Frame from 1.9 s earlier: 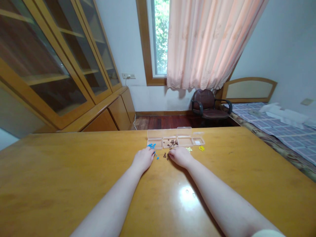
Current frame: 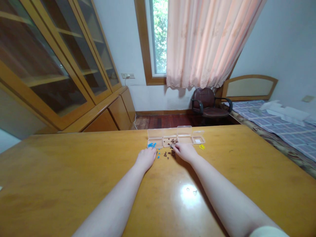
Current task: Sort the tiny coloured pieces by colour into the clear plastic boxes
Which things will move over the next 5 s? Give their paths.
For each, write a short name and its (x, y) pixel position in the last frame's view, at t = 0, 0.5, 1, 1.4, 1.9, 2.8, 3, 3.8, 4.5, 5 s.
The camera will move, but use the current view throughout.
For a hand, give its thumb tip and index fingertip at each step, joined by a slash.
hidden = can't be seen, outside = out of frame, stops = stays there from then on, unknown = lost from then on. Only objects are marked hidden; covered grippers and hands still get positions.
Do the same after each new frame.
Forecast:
left hand: (156, 152)/(155, 154) (152, 146)/(152, 148) (151, 146)/(151, 142) (151, 147)/(152, 143) (149, 148)/(150, 147) (149, 148)/(148, 152) (148, 148)/(148, 152) (147, 149)/(144, 151) (158, 155)/(159, 153) (156, 155)/(158, 153)
right hand: (173, 147)/(176, 151) (177, 155)/(176, 157) (177, 155)/(177, 156) (176, 152)/(176, 152) (177, 142)/(177, 144) (182, 150)/(182, 150) (182, 149)/(181, 150) (175, 145)/(175, 147) (173, 146)/(174, 148) (175, 149)/(172, 149)

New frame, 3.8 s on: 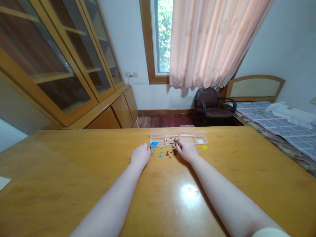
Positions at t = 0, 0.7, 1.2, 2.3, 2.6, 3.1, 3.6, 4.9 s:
tiny blue piece: (161, 153) (161, 153) (161, 153) (161, 153) (161, 153) (161, 153) (161, 153) (156, 144)
left hand: (148, 148)/(146, 150) (159, 154)/(161, 152) (158, 154)/(160, 152) (158, 151)/(158, 151) (153, 143)/(153, 143) (161, 153)/(163, 153) (161, 154)/(161, 154) (154, 145)/(156, 143)
right hand: (177, 145)/(177, 146) (175, 146)/(176, 148) (176, 149)/(174, 149) (179, 142)/(178, 141) (177, 144)/(175, 142) (176, 148)/(175, 146) (175, 151)/(173, 150) (180, 143)/(179, 142)

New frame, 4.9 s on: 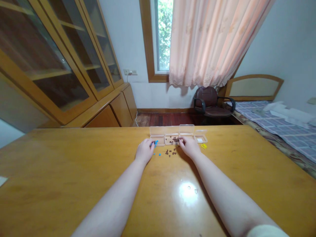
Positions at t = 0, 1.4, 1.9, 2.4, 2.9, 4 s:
left hand: (153, 144)/(155, 142) (149, 145)/(151, 144) (147, 150)/(146, 150) (148, 148)/(147, 149) (147, 149)/(143, 150) (152, 144)/(152, 144)
right hand: (179, 141)/(178, 141) (177, 148)/(174, 146) (176, 149)/(176, 151) (179, 140)/(178, 139) (177, 144)/(174, 143) (172, 152)/(171, 152)

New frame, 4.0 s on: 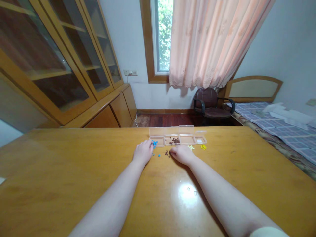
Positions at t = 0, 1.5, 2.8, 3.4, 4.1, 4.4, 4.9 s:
left hand: (152, 145)/(152, 145) (154, 150)/(153, 150) (155, 149)/(154, 148) (152, 144)/(151, 143) (159, 155)/(160, 153) stops
right hand: (172, 153)/(171, 153) (172, 154)/(171, 153) (176, 143)/(175, 143) (174, 145)/(172, 143) (170, 153)/(169, 154) stops

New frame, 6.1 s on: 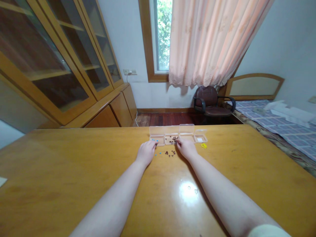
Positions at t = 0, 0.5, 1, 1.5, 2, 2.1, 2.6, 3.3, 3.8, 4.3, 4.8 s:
tiny blue piece: (160, 153) (160, 153) (160, 152) (156, 145) (154, 143) hidden hidden hidden hidden hidden hidden
tiny brown piece: (166, 153) (166, 153) (167, 152) (168, 153) (175, 140) (177, 138) hidden hidden hidden hidden hidden
left hand: (155, 146)/(158, 144) (158, 150)/(160, 149) (160, 152)/(160, 154) (155, 146)/(156, 146) (153, 145)/(155, 140) (153, 145)/(156, 141) (154, 147)/(154, 146) (154, 145)/(154, 146) (154, 146)/(154, 146) (145, 147)/(142, 150) (150, 149)/(149, 150)
right hand: (177, 142)/(175, 142) (172, 149)/(170, 148) (169, 154)/(166, 152) (170, 153)/(169, 153) (176, 142)/(175, 142) (178, 139)/(177, 139) (173, 149)/(173, 149) (173, 151)/(173, 152) (174, 152)/(174, 153) (174, 149)/(175, 150) (174, 146)/(178, 149)

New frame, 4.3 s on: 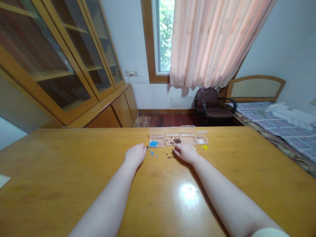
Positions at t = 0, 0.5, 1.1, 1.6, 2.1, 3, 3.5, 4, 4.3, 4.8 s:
left hand: (146, 148)/(143, 150) (151, 150)/(150, 151) (152, 151)/(151, 152) (156, 147)/(156, 149) (153, 144)/(154, 143) (155, 146)/(157, 144) (154, 146)/(157, 145) (155, 146)/(157, 145) (155, 147)/(157, 145) (151, 149)/(152, 150)
right hand: (175, 150)/(176, 151) (175, 147)/(179, 150) (173, 151)/(177, 154) (180, 138)/(181, 140) (173, 151)/(176, 149) (175, 149)/(177, 151) (174, 147)/(177, 147) (174, 150)/(175, 150) (177, 143)/(178, 144) (172, 149)/(173, 149)

